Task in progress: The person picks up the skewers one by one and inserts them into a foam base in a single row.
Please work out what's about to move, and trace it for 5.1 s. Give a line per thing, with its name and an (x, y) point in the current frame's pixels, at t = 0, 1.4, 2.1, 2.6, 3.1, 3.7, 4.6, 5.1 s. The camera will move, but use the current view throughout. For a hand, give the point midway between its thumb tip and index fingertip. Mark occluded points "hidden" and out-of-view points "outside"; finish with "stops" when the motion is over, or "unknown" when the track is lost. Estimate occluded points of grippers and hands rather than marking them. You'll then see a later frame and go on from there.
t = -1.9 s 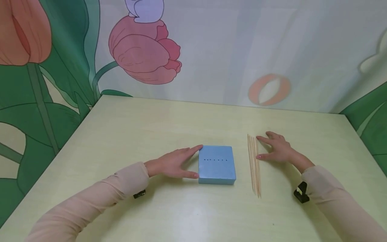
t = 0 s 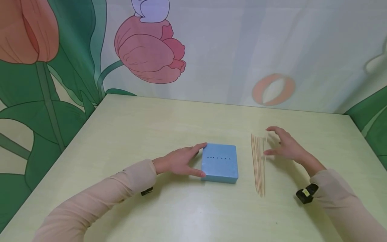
thin wooden skewer: (264, 166) (270, 131) (258, 131) (247, 123) (234, 122) (220, 127) (213, 133) (211, 138)
right hand: (259, 139) (268, 116) (254, 124) (242, 121) (229, 122) (217, 125) (210, 131) (208, 135)

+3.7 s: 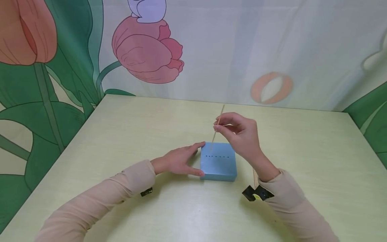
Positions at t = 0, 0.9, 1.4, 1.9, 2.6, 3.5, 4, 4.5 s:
thin wooden skewer: (218, 126) (211, 132) (209, 137) stops
right hand: (214, 125) (207, 130) (206, 134) (208, 134) (228, 136) (248, 141) (252, 142) (252, 143)

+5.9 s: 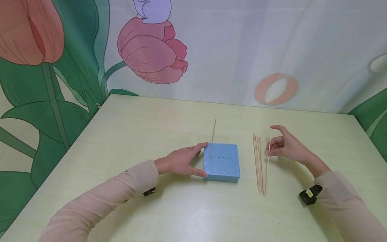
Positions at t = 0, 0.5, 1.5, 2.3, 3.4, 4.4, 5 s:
thin wooden skewer: (268, 165) (270, 161) (268, 134) (252, 131) (225, 125) (216, 133) (215, 136)
right hand: (262, 138) (269, 128) (260, 132) (245, 126) (221, 125) (212, 132) (211, 136)

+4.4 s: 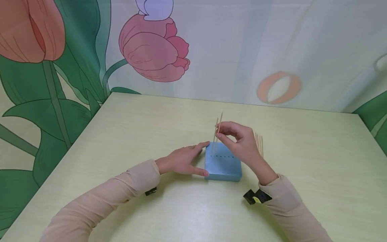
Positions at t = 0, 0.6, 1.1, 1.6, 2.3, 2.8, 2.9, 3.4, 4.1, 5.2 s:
thin wooden skewer: hidden hidden hidden hidden hidden (264, 165) (264, 165) (264, 165) (265, 165) (271, 156)
right hand: (214, 132) (214, 135) (222, 134) (236, 136) (252, 140) (263, 139) (263, 139) (257, 143) (256, 144) (265, 131)

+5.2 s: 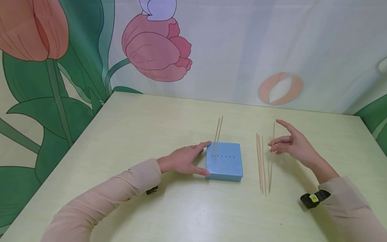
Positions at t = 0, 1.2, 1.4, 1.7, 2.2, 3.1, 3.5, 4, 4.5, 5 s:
thin wooden skewer: (272, 157) (264, 143) (262, 141) (258, 139) (247, 135) (227, 133) (225, 134) stops
right hand: (267, 132) (258, 137) (256, 137) (252, 137) (242, 135) (225, 132) (222, 132) (220, 134) (220, 135) (225, 134)

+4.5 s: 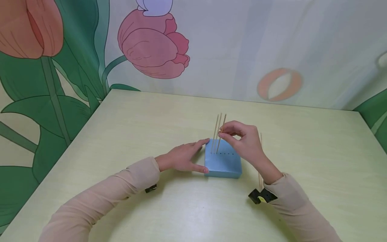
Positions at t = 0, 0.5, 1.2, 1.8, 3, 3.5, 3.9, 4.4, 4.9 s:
thin wooden skewer: hidden hidden hidden (263, 162) (263, 162) (265, 160) (269, 157) (271, 133) (265, 126)
right hand: (218, 133) (224, 132) (243, 139) (255, 140) (257, 139) (262, 131) (266, 126) (263, 128) (258, 123)

